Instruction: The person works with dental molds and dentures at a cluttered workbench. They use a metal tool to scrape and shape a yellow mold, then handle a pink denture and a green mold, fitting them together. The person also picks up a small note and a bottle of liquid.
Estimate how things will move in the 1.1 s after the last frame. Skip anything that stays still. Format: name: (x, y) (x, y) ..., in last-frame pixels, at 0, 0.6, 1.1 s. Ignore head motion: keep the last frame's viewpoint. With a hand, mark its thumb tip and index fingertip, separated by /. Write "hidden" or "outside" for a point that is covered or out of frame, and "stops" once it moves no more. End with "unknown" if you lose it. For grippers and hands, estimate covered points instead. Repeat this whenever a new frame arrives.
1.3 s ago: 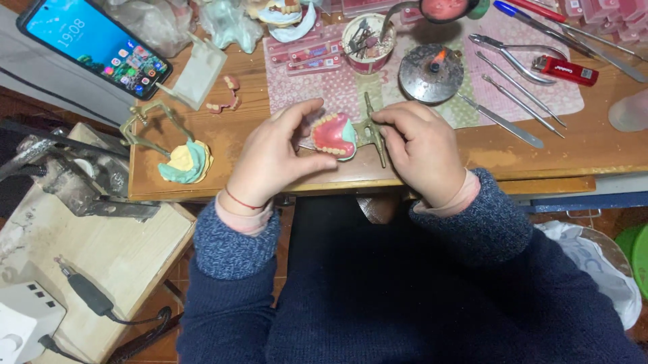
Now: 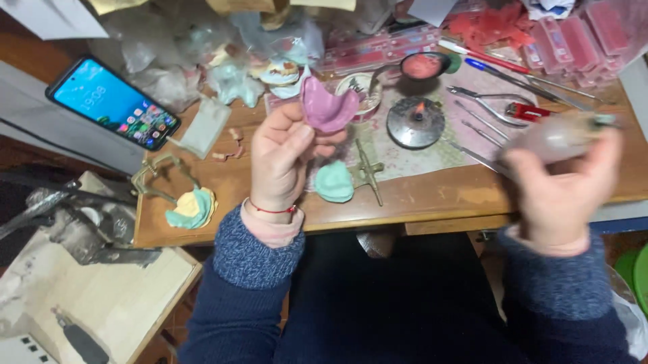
translucent plastic torch bottle: (560, 139) (362, 150) (359, 151)
left hand: (306, 126)/(315, 111) (326, 146)/(318, 122) (328, 149)/(321, 124)
right hand: (513, 157)/(563, 133) (344, 173)/(374, 131) (343, 168)/(376, 132)

